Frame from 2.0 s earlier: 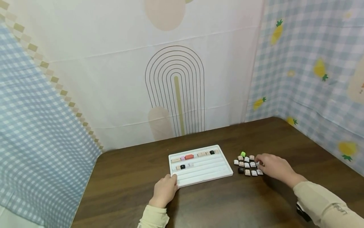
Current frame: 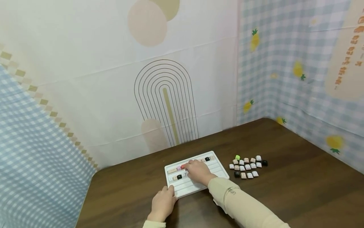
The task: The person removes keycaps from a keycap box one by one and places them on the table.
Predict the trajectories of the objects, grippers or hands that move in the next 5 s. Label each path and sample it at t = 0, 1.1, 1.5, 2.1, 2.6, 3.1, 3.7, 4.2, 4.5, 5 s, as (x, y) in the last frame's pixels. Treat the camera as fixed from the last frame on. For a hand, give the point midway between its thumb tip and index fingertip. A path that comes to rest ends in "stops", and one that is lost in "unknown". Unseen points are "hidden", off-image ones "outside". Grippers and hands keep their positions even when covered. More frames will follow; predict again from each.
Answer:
white keycap: (187, 174) (258, 162) (261, 171) stops
pale lilac keycap: (184, 175) (184, 175) (184, 175) (184, 175) (184, 175) (184, 175) (183, 174) (183, 171) (196, 161) (241, 152)
right hand: (189, 171) (257, 164) (261, 172) (258, 167) (221, 161) (187, 170) (184, 173) (186, 170) (198, 162) (242, 153)

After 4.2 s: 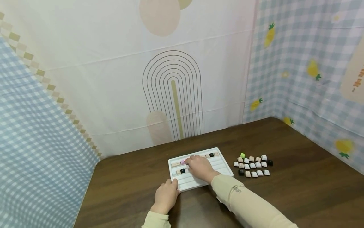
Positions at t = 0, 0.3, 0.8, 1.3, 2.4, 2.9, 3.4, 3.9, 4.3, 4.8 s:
pale lilac keycap: (187, 167) (201, 157) (248, 151) (270, 167) hidden (272, 170) stops
black keycap: (183, 170) (183, 170) (183, 170) (183, 170) (183, 170) (183, 170) (182, 170) (182, 171) (187, 163) (237, 153)
right hand: (189, 165) (203, 158) (248, 152) (270, 167) (236, 156) (194, 165) (184, 171) (184, 170) (189, 164) (236, 154)

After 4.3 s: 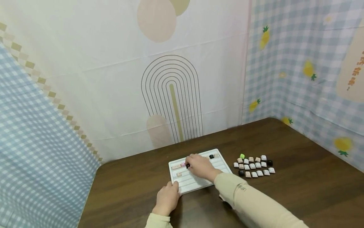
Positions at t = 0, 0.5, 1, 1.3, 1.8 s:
black keycap: (188, 165) (237, 154) (275, 162) (275, 167) (274, 164)
right hand: (190, 166) (236, 155) (273, 163) (275, 169) (273, 165)

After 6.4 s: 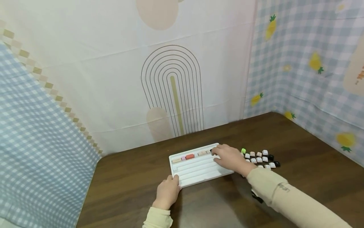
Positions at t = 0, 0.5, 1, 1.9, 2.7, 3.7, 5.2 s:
bluish white keycap: (175, 168) (175, 168) (175, 168) (188, 154) (246, 165) (253, 176) (253, 176)
right hand: (214, 157) (182, 166) (176, 168) (189, 155) (247, 164) (253, 170) (217, 150)

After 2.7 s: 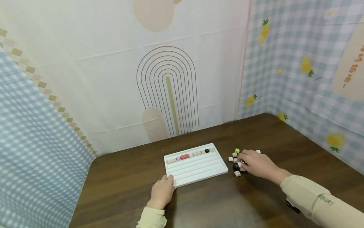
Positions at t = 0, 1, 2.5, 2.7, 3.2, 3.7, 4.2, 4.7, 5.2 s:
bluish white keycap: (240, 165) (247, 176) stops
pale peach keycap: (212, 149) (212, 149) (212, 150) (211, 150) (211, 150) (222, 141) (245, 140) (248, 148) (248, 149)
right hand: (240, 164) (246, 169) (211, 150) (211, 150) (212, 150) (223, 141) (245, 140) (249, 148) (249, 149)

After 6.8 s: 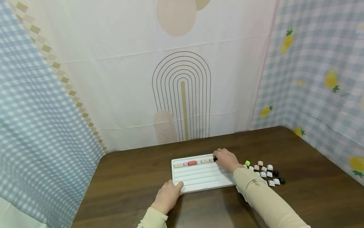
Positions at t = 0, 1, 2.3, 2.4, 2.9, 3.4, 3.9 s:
black keycap: (215, 159) (230, 150) hidden hidden (254, 163) stops
right hand: (217, 159) (230, 151) (243, 154) (238, 153) (217, 158) (212, 160) (213, 157)

